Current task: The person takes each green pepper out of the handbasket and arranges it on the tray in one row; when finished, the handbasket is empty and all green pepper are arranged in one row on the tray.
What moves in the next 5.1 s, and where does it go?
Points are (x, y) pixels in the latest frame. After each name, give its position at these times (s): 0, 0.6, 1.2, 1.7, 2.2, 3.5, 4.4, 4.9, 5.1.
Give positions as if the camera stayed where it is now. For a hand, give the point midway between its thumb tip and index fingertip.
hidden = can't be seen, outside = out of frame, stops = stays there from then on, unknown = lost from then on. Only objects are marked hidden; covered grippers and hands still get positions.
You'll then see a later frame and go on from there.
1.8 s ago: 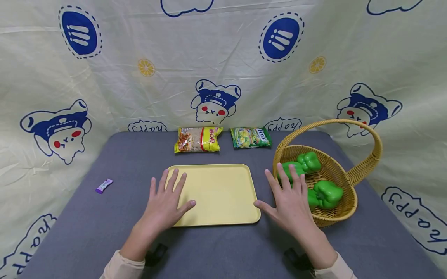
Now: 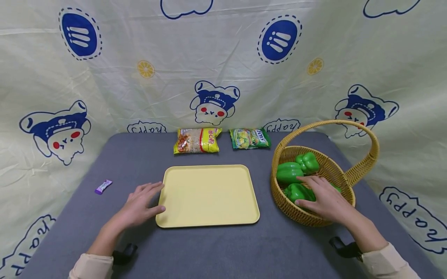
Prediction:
green bell pepper: (299, 194) (298, 193) (299, 193) (300, 193) (304, 188) (249, 190) (211, 200) (195, 202) (189, 202)
left hand: (174, 195) (170, 208) stops
right hand: (302, 188) (301, 191) (301, 191) (304, 189) (310, 182) (259, 188) (222, 196) (205, 197) (201, 197)

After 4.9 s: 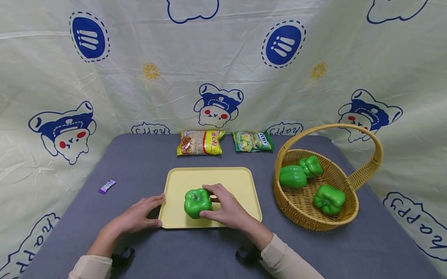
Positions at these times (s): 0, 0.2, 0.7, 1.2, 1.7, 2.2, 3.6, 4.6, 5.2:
green bell pepper: (198, 203) (192, 203) (183, 204) (174, 206) (168, 206) stops
right hand: (208, 199) (204, 198) (195, 200) (187, 201) (182, 202) (201, 200) (318, 191) (332, 196) (331, 199)

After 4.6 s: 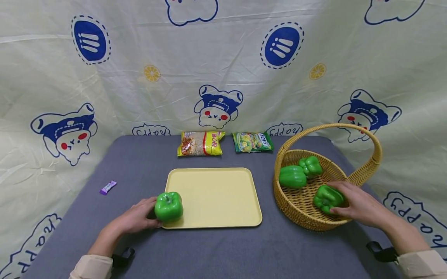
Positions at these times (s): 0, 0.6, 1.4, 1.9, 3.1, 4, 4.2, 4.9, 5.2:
green bell pepper: (329, 199) (328, 200) (326, 200) (325, 199) (293, 191) (248, 195) (242, 196) (218, 201) (211, 203)
right hand: (332, 196) (331, 198) (327, 197) (327, 195) (301, 189) (258, 193) (251, 193) (226, 197) (220, 198)

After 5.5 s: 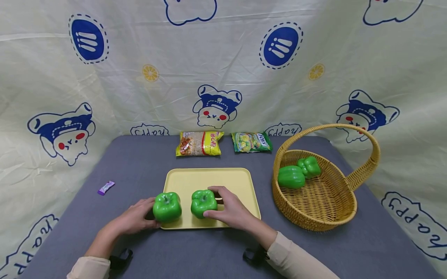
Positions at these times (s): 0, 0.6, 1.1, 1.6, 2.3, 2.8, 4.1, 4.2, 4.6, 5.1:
right hand: (214, 199) (207, 198) (206, 199) (212, 197) (242, 188) (267, 181) (306, 163) (305, 162) (303, 161) (298, 166)

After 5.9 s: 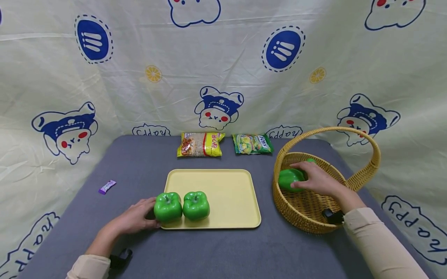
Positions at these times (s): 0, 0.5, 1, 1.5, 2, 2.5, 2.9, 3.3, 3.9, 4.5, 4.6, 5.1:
green bell pepper: (292, 181) (293, 188) (293, 191) (293, 189) (293, 182) (296, 176) (302, 175) (299, 181) (272, 192) (246, 198) (243, 198) (230, 201)
right hand: (297, 175) (295, 180) (297, 186) (298, 182) (297, 174) (302, 170) (306, 169) (301, 176) (275, 190) (249, 196) (246, 196) (234, 199)

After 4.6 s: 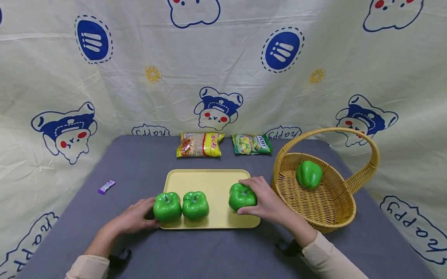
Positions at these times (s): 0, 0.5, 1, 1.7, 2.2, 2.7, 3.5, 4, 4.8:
green bell pepper: (242, 198) (229, 202) (223, 204) stops
right hand: (245, 196) (233, 199) (226, 202) (233, 198) (257, 182) (287, 171) (310, 157) (311, 157) (315, 167)

